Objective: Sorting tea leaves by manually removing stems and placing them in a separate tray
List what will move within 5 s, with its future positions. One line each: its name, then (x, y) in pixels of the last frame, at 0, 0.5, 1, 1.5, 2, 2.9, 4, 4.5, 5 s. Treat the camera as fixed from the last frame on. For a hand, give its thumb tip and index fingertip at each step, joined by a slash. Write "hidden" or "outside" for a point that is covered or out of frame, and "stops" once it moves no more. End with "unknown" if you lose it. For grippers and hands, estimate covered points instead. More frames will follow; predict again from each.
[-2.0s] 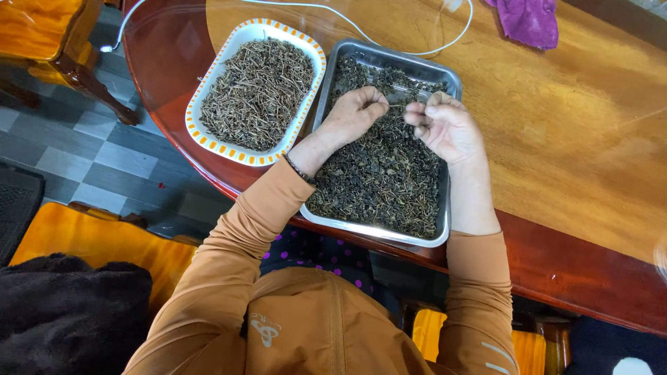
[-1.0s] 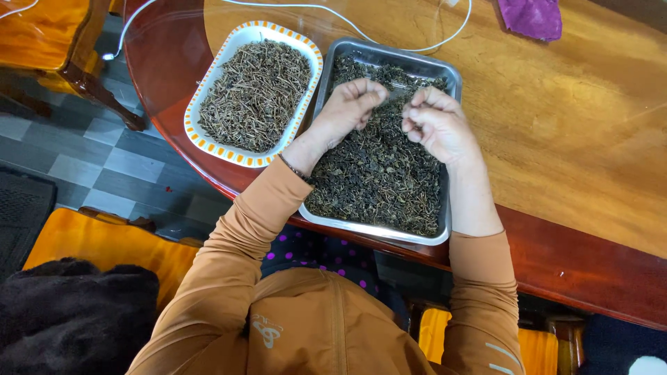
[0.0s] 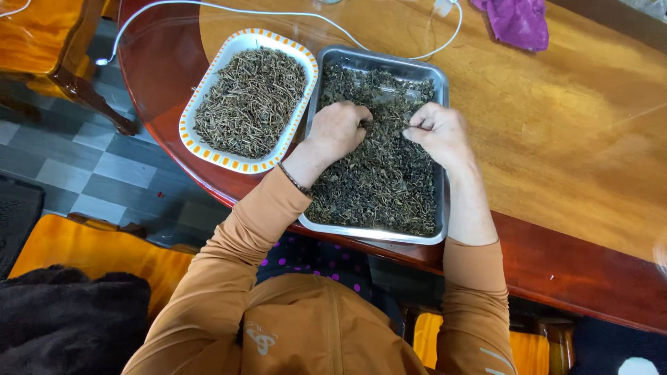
left hand: (363, 128)/(367, 121) (370, 115)/(371, 114) (367, 98)/(366, 98) (375, 103)/(375, 104) (377, 118)/(380, 116) (384, 105)/(385, 101) (383, 142)/(392, 139) (398, 106)/(396, 101) (390, 76)/(386, 81)
right hand: (407, 131)/(410, 123) (409, 117)/(407, 112) (388, 119)/(389, 116) (403, 105)/(405, 104) (402, 125)/(398, 120) (404, 128)/(401, 123) (417, 110)/(411, 110) (389, 140)/(393, 137) (416, 108)/(419, 108)

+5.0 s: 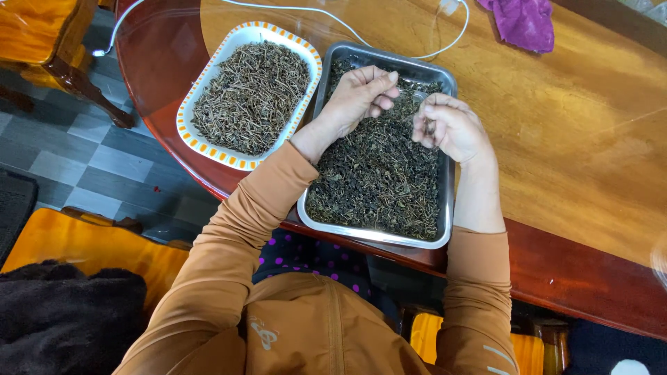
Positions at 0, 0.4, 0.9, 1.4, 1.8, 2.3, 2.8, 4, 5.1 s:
left hand: (397, 78)/(392, 83) (398, 94)/(402, 84) (387, 132)/(383, 124) (386, 115)/(389, 114) (390, 86)/(392, 87) (393, 83)/(384, 81) (382, 85)/(383, 84) (364, 99)/(363, 105) (379, 104)/(377, 107)
right hand: (422, 112)/(425, 112) (426, 115)/(427, 103) (390, 140)/(389, 134) (415, 117)/(417, 112) (386, 137)/(383, 128) (384, 137)/(383, 130) (397, 120)/(404, 123) (401, 120)/(399, 114) (418, 100)/(419, 114)

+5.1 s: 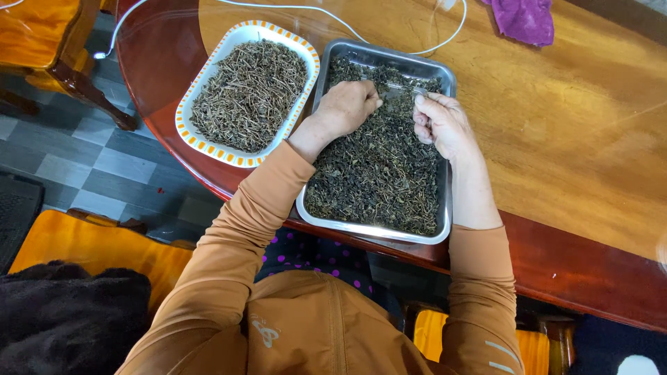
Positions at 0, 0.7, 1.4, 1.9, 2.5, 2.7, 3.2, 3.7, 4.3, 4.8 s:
small bunch of tea stems: (428, 125) hidden hidden hidden (413, 128) (414, 126) (416, 128) (418, 130) hidden hidden
left hand: (377, 99)/(374, 103) (372, 54)/(366, 72) (370, 52)/(367, 65) (370, 54)/(367, 51) (360, 92)/(360, 101) (354, 103)/(352, 103) (349, 99)/(349, 104) (365, 100)/(361, 104) (373, 70)/(376, 73) (384, 88)/(387, 93)
right hand: (415, 94)/(416, 108) (349, 139)/(354, 135) (348, 144)/(348, 139) (390, 119)/(395, 117) (412, 115)/(411, 110) (417, 116)/(415, 108) (386, 127)/(381, 122) (406, 111)/(404, 112) (406, 111)/(407, 110) (406, 122)/(405, 122)

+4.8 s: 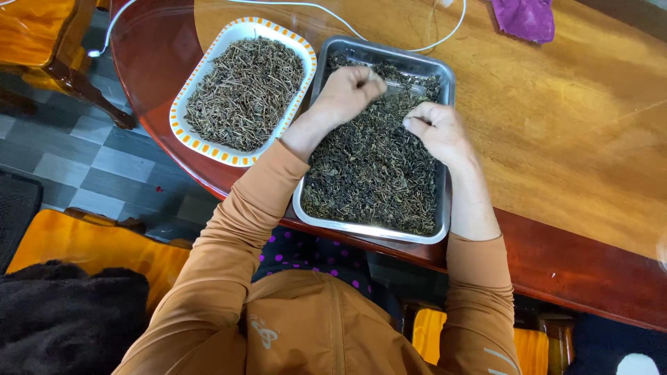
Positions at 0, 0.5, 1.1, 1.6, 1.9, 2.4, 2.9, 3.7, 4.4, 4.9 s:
left hand: (383, 88)/(386, 93) (371, 126)/(375, 124) (365, 96)/(367, 96) (368, 118)/(367, 117) (372, 112)/(371, 114) (391, 84)/(385, 84) (367, 96)/(366, 101) (346, 109)/(340, 109) (378, 74)/(377, 72) (364, 115)/(370, 113)
right hand: (405, 122)/(404, 122) (401, 135)/(399, 135) (393, 128)/(388, 126) (418, 111)/(416, 113) (416, 122)/(416, 113) (392, 165)/(394, 161) (412, 119)/(414, 118) (426, 112)/(424, 103) (404, 124)/(408, 134) (410, 118)/(408, 119)

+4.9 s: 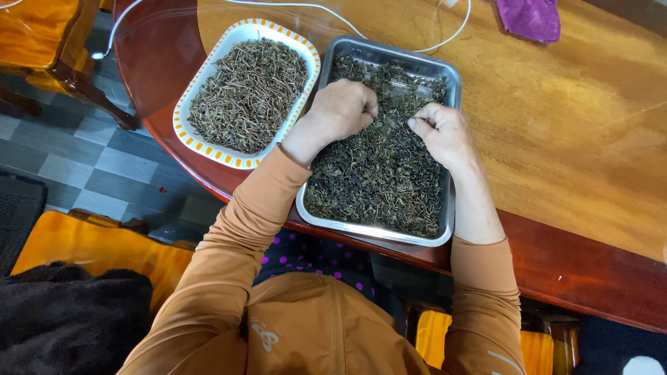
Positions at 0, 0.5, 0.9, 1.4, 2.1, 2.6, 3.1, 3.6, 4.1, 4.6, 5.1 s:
small bunch of tea stems: hidden hidden hidden hidden hidden hidden (361, 94) (351, 80) hidden hidden hidden
left hand: (368, 115)/(374, 114) (375, 115)/(375, 115) (393, 97)/(393, 95) (378, 84)/(384, 80) (356, 116)/(353, 110) (381, 98)/(381, 100) (382, 74)/(381, 73) (372, 48)/(367, 55) (363, 40)/(355, 53) (365, 43)/(357, 56) (374, 95)/(374, 95)
right hand: (415, 119)/(413, 119) (413, 120)/(412, 120) (411, 122)/(413, 126) (407, 124)/(410, 128) (370, 127)/(368, 124) (400, 118)/(402, 113) (413, 103)/(421, 107) (412, 94)/(417, 97) (368, 107)/(360, 103) (351, 130)/(355, 122) (400, 118)/(401, 118)

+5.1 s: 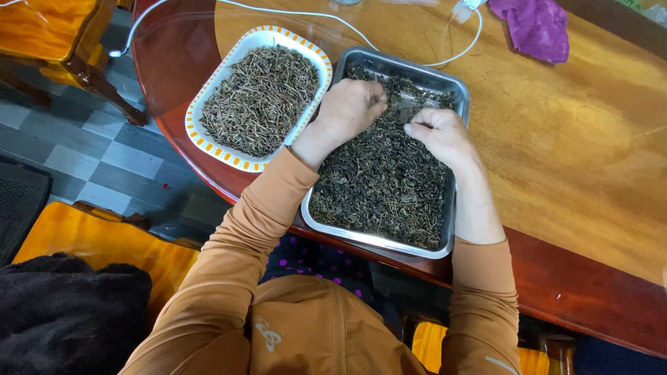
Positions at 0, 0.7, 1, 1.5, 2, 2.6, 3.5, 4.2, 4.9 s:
left hand: (384, 106)/(384, 107) (378, 126)/(377, 128) (378, 122)/(377, 124) (382, 128)/(384, 129) (394, 113)/(395, 114) (393, 81)/(391, 88) (396, 113)/(398, 107) (389, 118)/(393, 118) (392, 132)/(396, 129)
right hand: (408, 130)/(409, 130) (418, 128)/(416, 123) (413, 136)/(411, 127) (404, 134)/(398, 127) (405, 130)/(403, 127) (402, 128)/(403, 130) (426, 131)/(424, 129) (423, 121)/(422, 122) (443, 116)/(439, 108)

